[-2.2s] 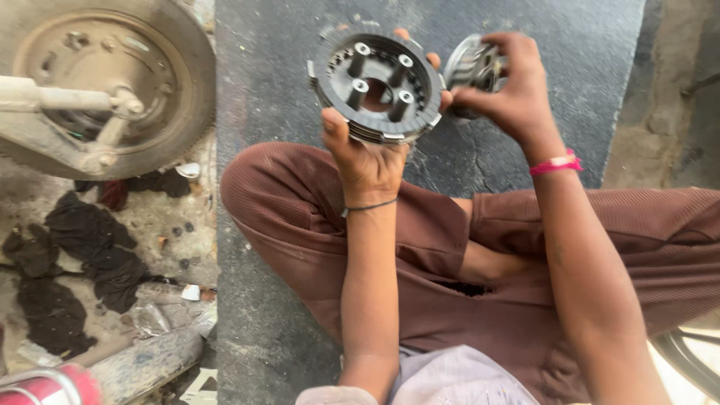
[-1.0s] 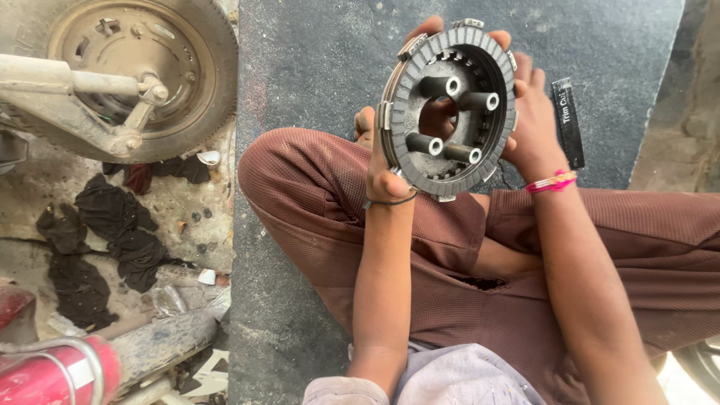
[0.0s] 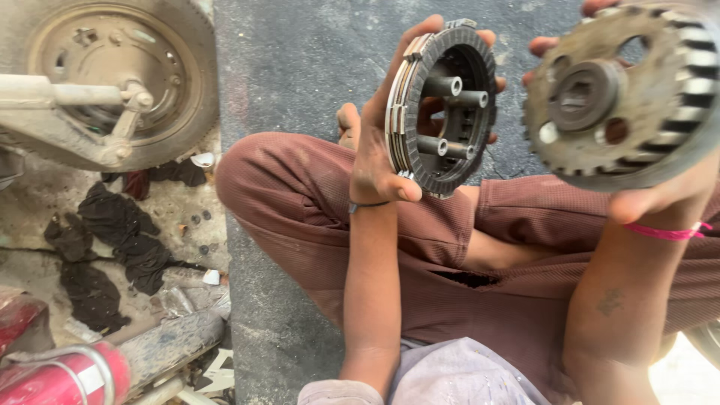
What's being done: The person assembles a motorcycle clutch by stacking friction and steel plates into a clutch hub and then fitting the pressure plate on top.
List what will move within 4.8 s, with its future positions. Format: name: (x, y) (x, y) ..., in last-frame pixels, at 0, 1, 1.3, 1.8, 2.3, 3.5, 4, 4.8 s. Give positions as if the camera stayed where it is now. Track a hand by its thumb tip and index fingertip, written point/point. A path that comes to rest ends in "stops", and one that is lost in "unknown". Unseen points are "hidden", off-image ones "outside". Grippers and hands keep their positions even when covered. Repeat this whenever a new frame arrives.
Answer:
round pressure plate with four posts: (441, 117) (443, 108) (428, 106) hidden hidden (450, 134) (429, 91) (439, 86)
splined metal clutch hub: (624, 97) (511, 121) (506, 124) (480, 145) (483, 139) (472, 131) (471, 93) (471, 91)
stack of ring-shaped clutch plates: (442, 109) (462, 110) (455, 112) (444, 128) (445, 127) (437, 128) (439, 94) (455, 95)
left hand: (418, 199)/(434, 26) (461, 197)/(467, 45) (439, 200)/(461, 47) (375, 192)/(425, 53) (373, 192)/(417, 60) (385, 200)/(414, 72) (442, 148)/(436, 45) (476, 129)/(443, 46)
right hand: (619, 209)/(615, 15) (478, 210)/(542, 35) (467, 211)/(537, 44) (420, 226)/(527, 68) (417, 228)/(528, 70) (406, 226)/(533, 46) (461, 158)/(494, 35) (497, 116)/(480, 38)

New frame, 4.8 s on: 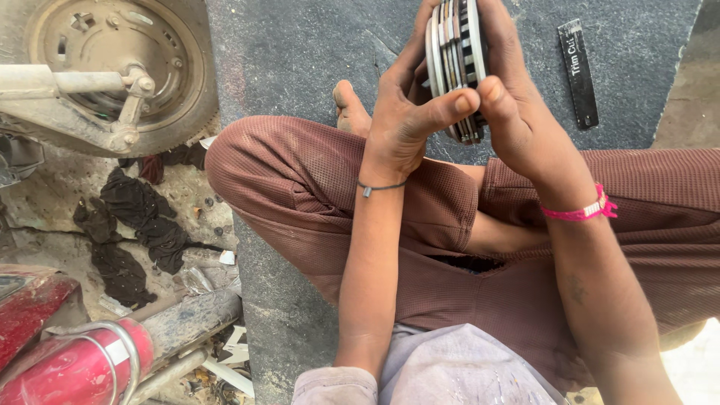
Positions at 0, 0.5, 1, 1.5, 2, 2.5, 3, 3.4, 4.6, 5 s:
round pressure plate with four posts: (436, 58) (467, 79) (481, 72) (497, 64) (458, 52) (459, 50) (466, 53) (452, 57) (418, 50) (415, 45)
splined metal clutch hub: (472, 62) hidden hidden hidden (486, 51) (485, 48) (488, 51) (470, 50) (419, 38) (418, 34)
stack of ring-shaped clutch plates: (454, 68) (473, 86) (492, 79) (515, 71) (464, 52) (466, 50) (476, 52) (455, 56) (418, 55) (414, 50)
left hand: (476, 105)/(445, 11) (492, 106)/(399, 17) (591, 60)/outside (496, 56)/outside (427, 25)/(496, 14) (442, 28)/(485, 6) (450, 27)/outside (407, 10)/(476, 17) (344, 44)/outside (338, 36)/outside
right hand: (497, 90)/outside (572, 45)/(471, 22) (578, 46)/(507, 10) (581, 34)/(494, 18) (638, 39)/outside (467, 120)/outside (462, 140)/outside (498, 110)/(506, 2) (462, 99)/(486, 71) (459, 86)/(484, 68)

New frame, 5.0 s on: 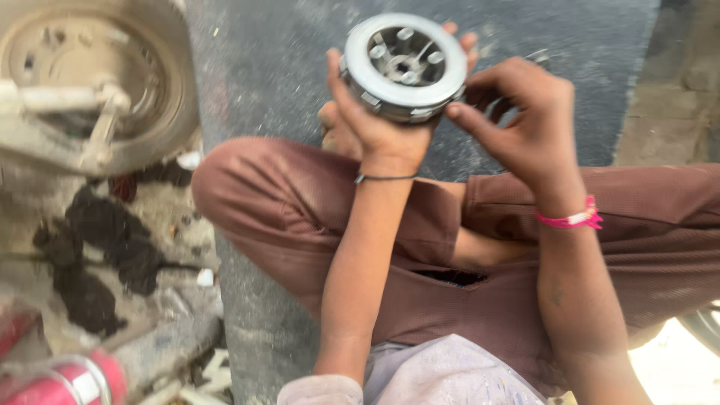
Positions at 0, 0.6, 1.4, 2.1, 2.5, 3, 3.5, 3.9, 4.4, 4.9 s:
round pressure plate with four posts: (403, 70) (380, 69) (391, 59) (410, 67) (439, 67) (486, 81) (483, 83) (479, 85) stops
splined metal clutch hub: (405, 60) (380, 61) (392, 52) (415, 64) (468, 69) hidden hidden hidden hidden hidden
stack of ring-shaped clutch plates: (402, 74) (375, 74) (388, 64) (409, 62) (453, 70) (495, 85) (487, 87) (483, 89) stops
left hand: (328, 59)/(416, 17) (311, 60)/(391, 10) (299, 50)/outside (340, 76)/outside (482, 56)/(449, 0) (513, 148)/(500, 8) (495, 144)/(504, 8) (493, 140)/(505, 10) stops
right hand: (445, 109)/(468, 93) (434, 100)/(450, 89) (443, 110)/(459, 78) (411, 152)/(437, 86) (551, 65)/(488, 6) (566, 55)/(487, 23) (559, 57)/(477, 25) (554, 60)/(474, 29) (549, 60)/(473, 38) (533, 61)/(472, 36)

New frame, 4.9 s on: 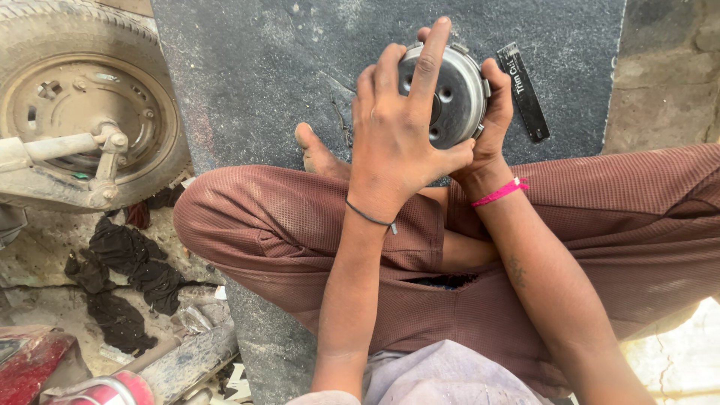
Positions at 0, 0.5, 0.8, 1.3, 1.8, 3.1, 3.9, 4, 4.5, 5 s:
round pressure plate with four posts: (439, 97) (433, 97) (424, 99) (419, 92) (333, 67) (377, 71) stops
splined metal clutch hub: hidden hidden hidden (467, 88) (471, 81) (482, 60) (425, 59) (415, 60) (424, 66) (428, 63)
stack of ring-shaped clutch plates: (449, 96) (452, 92) (451, 93) (461, 90) (475, 80) (480, 63) (419, 67) (412, 67) (416, 71) (419, 71)
thin toothed steel ring: hidden hidden (449, 93) (458, 89) (473, 80) (481, 61) (421, 65) (414, 64) (420, 68) (424, 68)
left hand: (464, 144)/(444, 26) (467, 141)/(432, 20) (466, 148)/(407, 18) (453, 144)/(393, 24) (264, 73)/(315, 34) (378, 21)/(435, 8) (341, 54)/(394, 5) (342, 53)/(389, 7) (360, 47)/(399, 7) (371, 44)/(403, 6)
right hand: (494, 60)/(431, 41) (500, 58)/(442, 51) (497, 55)/(428, 33) (517, 49)/(445, 29) (565, 35)/outside (572, 18)/(502, 7) (442, 97)/(464, 45) (422, 123)/(430, 70) (428, 121)/(423, 79) (439, 110)/(425, 78)

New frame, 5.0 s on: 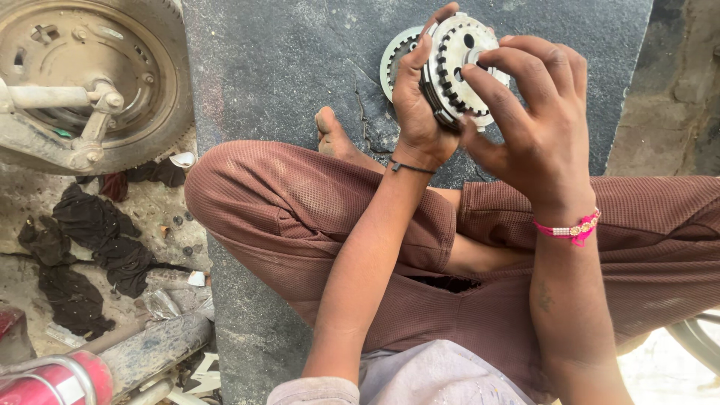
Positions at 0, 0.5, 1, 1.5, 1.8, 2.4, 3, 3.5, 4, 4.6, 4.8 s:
splined metal clutch hub: (472, 65) (469, 72) (463, 73) (451, 68) (444, 72) (444, 72) (449, 69) (447, 68) (456, 52) (489, 86) (498, 94)
stack of ring-shaped clutch plates: (462, 72) (458, 77) (453, 78) (443, 76) (438, 78) (436, 78) (440, 72) (438, 72) (444, 59) (474, 84) (485, 92)
thin toothed steel ring: (468, 70) (463, 73) (458, 74) (446, 69) (440, 73) (439, 75) (441, 70) (440, 69) (451, 53) (489, 81) (504, 88)
left hand: (421, 38)/(457, 6) (428, 41)/(455, 16) (428, 44)/(446, 16) (408, 41)/(425, 13) (402, 37)/(426, 22) (424, 41)/(413, 24) (431, 36)/(414, 15) (427, 37)/(421, 7) (422, 41)/outside (445, 58)/outside (468, 72)/(515, 6)
right hand: (478, 112)/(476, 78) (468, 117)/(469, 85) (462, 108)/(460, 71) (491, 101)/(483, 81) (471, 105)/(468, 85) (488, 93)/(476, 64) (489, 93)/(485, 78) (483, 99)/(474, 82) (467, 100)/(479, 90) (490, 98)/(527, 39) (488, 108)/(536, 31)

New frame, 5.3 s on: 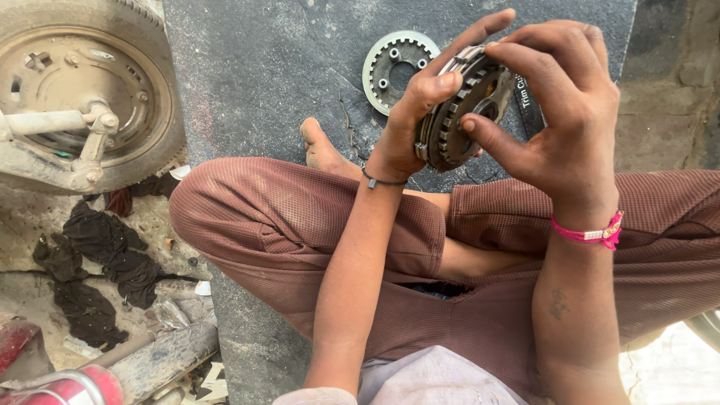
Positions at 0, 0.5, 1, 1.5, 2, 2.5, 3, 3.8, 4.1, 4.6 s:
splined metal clutch hub: (472, 108) (466, 105) (457, 102) (415, 66) (423, 67) (444, 77) (448, 80) (445, 71) (430, 60) (317, 66)
stack of ring-shaped clutch plates: (460, 106) (449, 102) (443, 96) (407, 70) (413, 69) (424, 78) (431, 81) (498, 57) (617, 35) (594, 27)
thin toothed steel ring: (467, 107) (458, 103) (486, 97) (552, 50) (548, 22) stops
left hand: (447, 85)/(499, 27) (445, 71)/(488, 30) (435, 71)/(479, 18) (351, 47)/(419, 13) (366, 46)/outside (406, 41)/outside (391, 39)/outside (414, 37)/outside (379, 37)/outside (308, 42)/(287, 26)
right hand: (467, 118)/(500, 62) (433, 176)/(472, 42) (453, 160)/(504, 36) (513, 70)/outside (500, 67)/outside (416, 154)/(428, 4) (423, 155)/(438, 10) (463, 133)/outside (577, 90)/outside (561, 76)/outside

